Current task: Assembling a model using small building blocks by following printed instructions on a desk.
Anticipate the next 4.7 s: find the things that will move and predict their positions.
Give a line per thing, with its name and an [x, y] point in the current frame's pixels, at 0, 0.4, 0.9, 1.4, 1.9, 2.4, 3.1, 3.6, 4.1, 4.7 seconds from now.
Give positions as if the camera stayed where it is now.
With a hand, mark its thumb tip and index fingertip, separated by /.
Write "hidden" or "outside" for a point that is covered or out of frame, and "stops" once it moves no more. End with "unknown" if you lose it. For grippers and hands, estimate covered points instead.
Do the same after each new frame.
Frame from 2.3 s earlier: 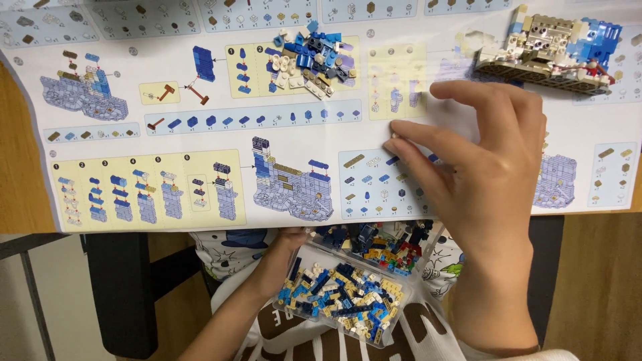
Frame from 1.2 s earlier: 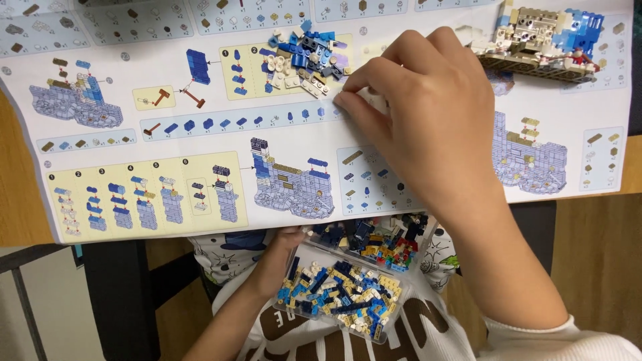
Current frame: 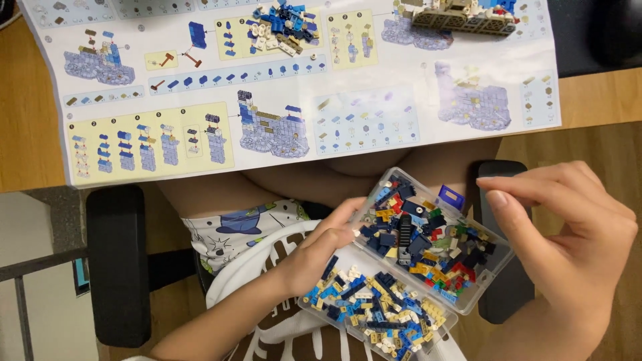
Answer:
clear plastic hinged case of bricks: [401, 273] [345, 211] outside outside outside outside outside outside outside outside
left hand: [351, 229]/[372, 197] [251, 158]/[301, 131] outside outside outside outside outside outside outside outside
right hand: [494, 183]/[489, 177] [501, 131]/[482, 125] outside [462, 9]/outside outside outside outside outside outside outside

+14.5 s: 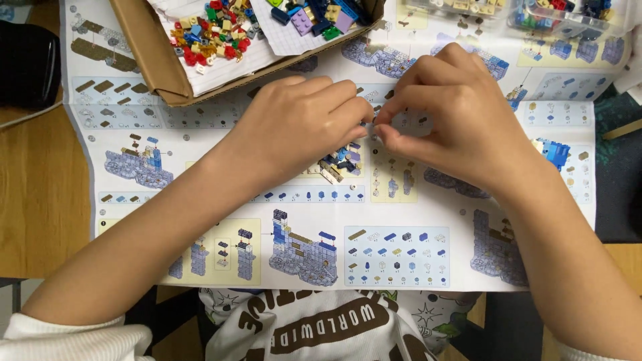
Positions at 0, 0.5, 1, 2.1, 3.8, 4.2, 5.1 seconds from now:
left hand: [362, 131]/[349, 121] [385, 291]/[418, 262] [415, 351]/[441, 269] [364, 268]/[388, 171] [339, 168]/[359, 162] [328, 154]/[353, 148] [329, 142]/[345, 133]
right hand: [379, 132]/[383, 118] [386, 114]/[380, 102] [390, 99]/[389, 95] [402, 92]/[394, 85] outside outside unknown

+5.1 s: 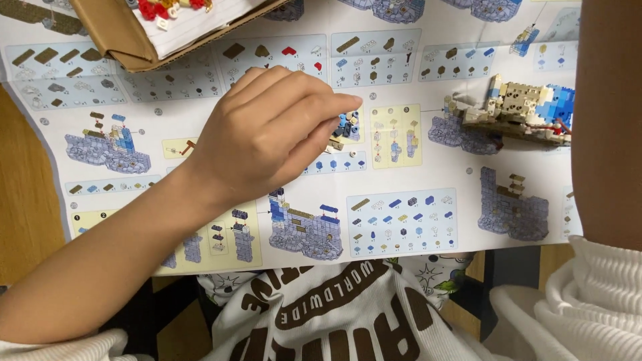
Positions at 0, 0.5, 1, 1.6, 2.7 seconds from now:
left hand: [333, 113]/[353, 101] [337, 117]/[354, 109] [338, 118]/[357, 107] [337, 113]/[353, 100] [316, 121]/[343, 97]

